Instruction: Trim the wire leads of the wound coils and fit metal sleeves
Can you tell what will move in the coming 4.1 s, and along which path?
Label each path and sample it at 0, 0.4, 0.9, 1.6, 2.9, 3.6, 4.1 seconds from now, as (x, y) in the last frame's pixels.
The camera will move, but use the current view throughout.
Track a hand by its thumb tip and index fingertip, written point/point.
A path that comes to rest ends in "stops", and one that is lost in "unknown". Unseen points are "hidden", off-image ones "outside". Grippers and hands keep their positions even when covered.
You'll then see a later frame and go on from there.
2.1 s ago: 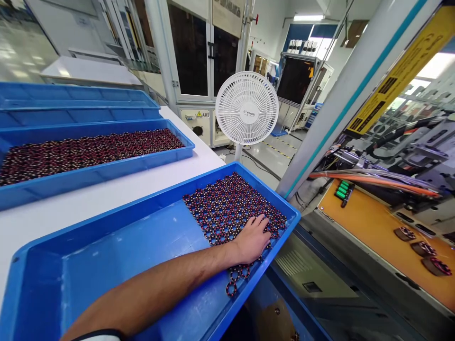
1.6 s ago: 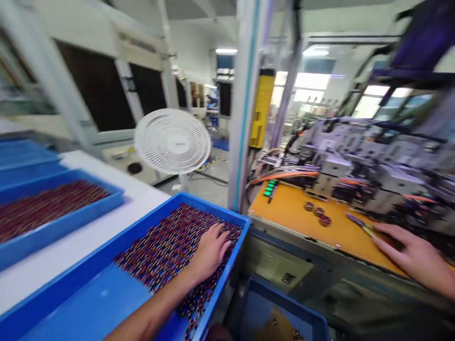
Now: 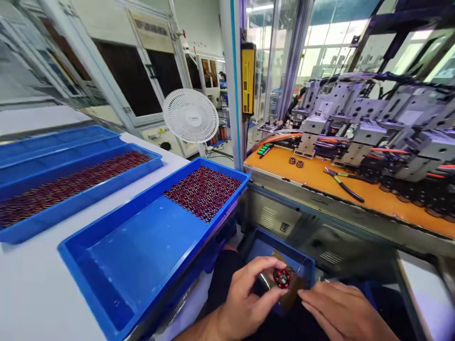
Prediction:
red-wire wound coil: (282, 278) (280, 277) (294, 280) (296, 284) (302, 301) outside (314, 325)
left hand: (285, 292)/(279, 264) (281, 291)/(278, 261) (288, 292)/(290, 263) (294, 296)/(294, 262) (307, 319)/(310, 295) outside/(326, 340) outside/(322, 321)
right hand: (317, 303)/(298, 311) (303, 295)/(296, 310) (306, 295)/(308, 288) (303, 287)/(305, 293) (313, 291)/(317, 296) (303, 312)/(309, 323) (322, 318)/(329, 326)

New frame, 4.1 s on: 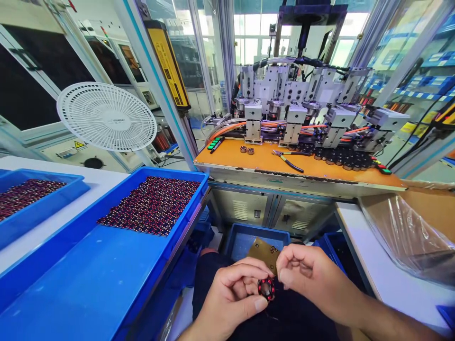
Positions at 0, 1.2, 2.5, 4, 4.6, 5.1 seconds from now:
red-wire wound coil: (267, 289) (273, 288) (275, 299) (271, 282) (269, 260) (253, 263)
left hand: (270, 308)/(271, 282) (276, 316)/(279, 278) (273, 328)/(283, 293) (264, 285)/(277, 277) (255, 280)/(250, 263) (248, 292)/(251, 268)
right hand: (272, 279)/(280, 283) (282, 283)/(291, 306) (291, 308)/(288, 309) unknown

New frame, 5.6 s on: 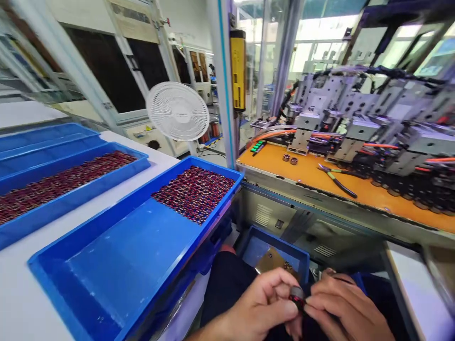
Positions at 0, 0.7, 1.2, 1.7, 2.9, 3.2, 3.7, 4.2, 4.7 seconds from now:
red-wire wound coil: (296, 298) (307, 287) (311, 285) (313, 285) (314, 283) (321, 286) (311, 286) (305, 282) (285, 263)
left hand: (296, 310)/(299, 300) (310, 301)/(308, 290) (313, 301)/(304, 279) (314, 305)/(308, 283) (317, 293)/(332, 275) (324, 300)/(327, 284) (309, 293)/(329, 287) (299, 292)/(316, 290) (283, 273)/(296, 269)

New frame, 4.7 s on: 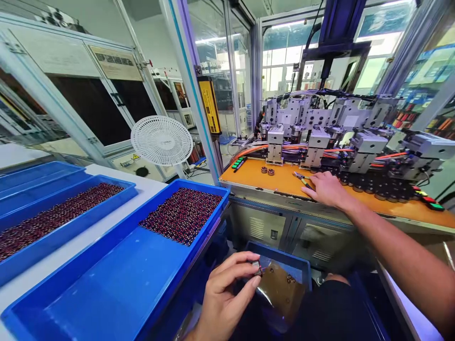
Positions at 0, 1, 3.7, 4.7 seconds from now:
red-wire wound coil: (257, 269) (266, 266) (266, 278) (266, 279)
green-handled cutting pliers: (307, 182) (290, 305) hidden (289, 301)
left hand: (257, 279)/(264, 272) (265, 277)/(274, 269) (262, 293)/(255, 272) (262, 292)/(254, 271)
right hand: (301, 189)/(309, 185) (301, 339)/(276, 313) unknown

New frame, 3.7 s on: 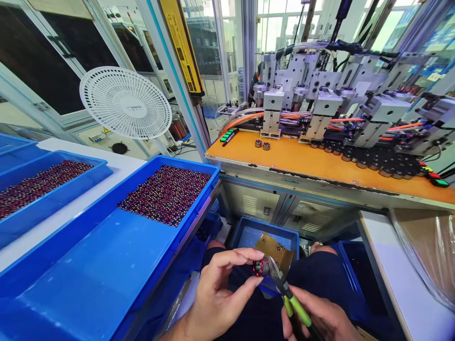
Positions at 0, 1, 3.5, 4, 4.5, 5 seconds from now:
red-wire wound coil: (261, 267) (260, 267) (165, 235) (166, 234) (168, 233) (170, 231)
copper-wire wound coil: (258, 144) (258, 144) (258, 144) (258, 144) (239, 142) (254, 244)
green-handled cutting pliers: hidden (287, 297) hidden (295, 152) stops
left hand: (256, 281)/(248, 264) (255, 279)/(247, 261) (171, 240)/(171, 230) (250, 153)/(246, 144) (246, 134)/(242, 132) (258, 256)/(252, 223)

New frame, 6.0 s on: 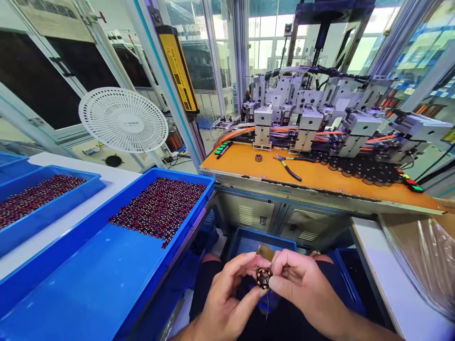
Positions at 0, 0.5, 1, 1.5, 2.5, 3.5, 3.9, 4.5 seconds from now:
copper-wire wound coil: (263, 278) (268, 279) (263, 282) (265, 291) (269, 300) (268, 312) stops
left hand: (264, 289)/(257, 255) (266, 295)/(261, 256) (264, 299)/(261, 266) (269, 307)/(271, 280) (272, 320)/(275, 286) outside/(277, 298) outside/(271, 307) outside/(274, 301)
right hand: (267, 280)/(276, 285) (276, 275)/(278, 289) (279, 285)/(279, 294) (276, 273)/(281, 289) (267, 272)/(278, 285) (278, 305)/(284, 322) (287, 313)/(278, 308) (281, 314)/(273, 319)

